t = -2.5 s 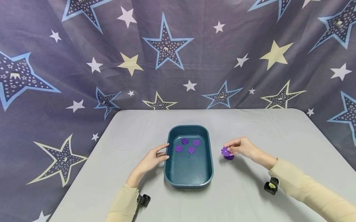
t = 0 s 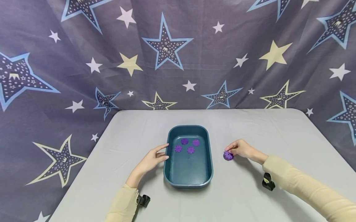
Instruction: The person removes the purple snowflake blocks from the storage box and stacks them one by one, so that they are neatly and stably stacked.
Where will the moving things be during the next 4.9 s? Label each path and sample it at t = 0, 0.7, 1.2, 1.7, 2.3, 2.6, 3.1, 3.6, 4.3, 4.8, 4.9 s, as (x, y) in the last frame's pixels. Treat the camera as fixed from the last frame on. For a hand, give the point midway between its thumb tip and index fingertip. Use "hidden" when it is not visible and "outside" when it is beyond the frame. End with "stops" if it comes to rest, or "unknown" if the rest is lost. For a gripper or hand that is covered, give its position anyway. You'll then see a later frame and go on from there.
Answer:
right hand: (224, 151) (224, 147) (220, 143) (213, 139) (202, 136) (197, 137) (191, 143) (188, 149) (186, 151) stops

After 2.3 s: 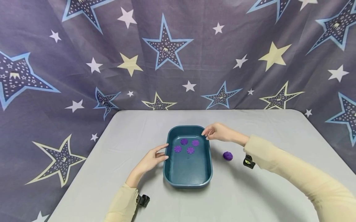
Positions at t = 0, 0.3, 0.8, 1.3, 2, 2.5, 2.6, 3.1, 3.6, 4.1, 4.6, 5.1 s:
right hand: (201, 136) (197, 138) (190, 143) (188, 149) (186, 151) (186, 151) (186, 151) (186, 152) (187, 152) (187, 151) (189, 146) (188, 143)

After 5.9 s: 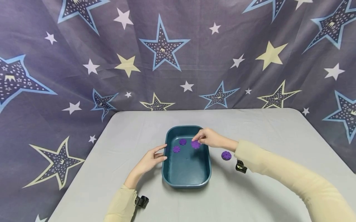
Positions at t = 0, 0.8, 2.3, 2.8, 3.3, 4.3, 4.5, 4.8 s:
purple snowflake block: (196, 144) (208, 144) (225, 152) stops
right hand: (191, 140) (205, 140) (222, 148) (223, 149) (223, 150) (224, 146) (221, 143) (216, 142)

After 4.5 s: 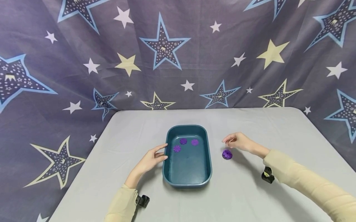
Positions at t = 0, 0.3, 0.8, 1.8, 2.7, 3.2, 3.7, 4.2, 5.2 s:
right hand: (222, 143) (217, 141) (209, 139) (192, 139) (190, 142) stops

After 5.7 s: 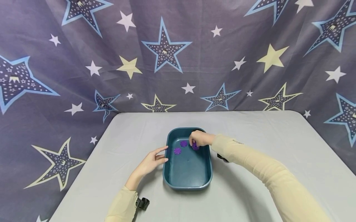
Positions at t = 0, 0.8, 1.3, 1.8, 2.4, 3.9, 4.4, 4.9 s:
purple snowflake block: (195, 146) (194, 146) (194, 145) (197, 144) (202, 144) (220, 147) (224, 150) (227, 153)
right hand: (191, 144) (190, 142) (190, 142) (193, 140) (198, 140) (217, 143) (221, 146) (224, 149)

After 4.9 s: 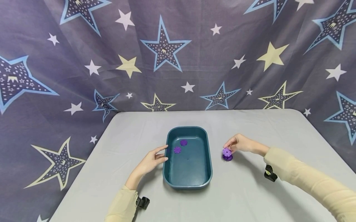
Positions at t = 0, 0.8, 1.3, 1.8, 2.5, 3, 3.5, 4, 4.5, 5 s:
right hand: (224, 148) (225, 150) (224, 150) (224, 150) (223, 146) (218, 141) (211, 138) (198, 135) (189, 136) (183, 136)

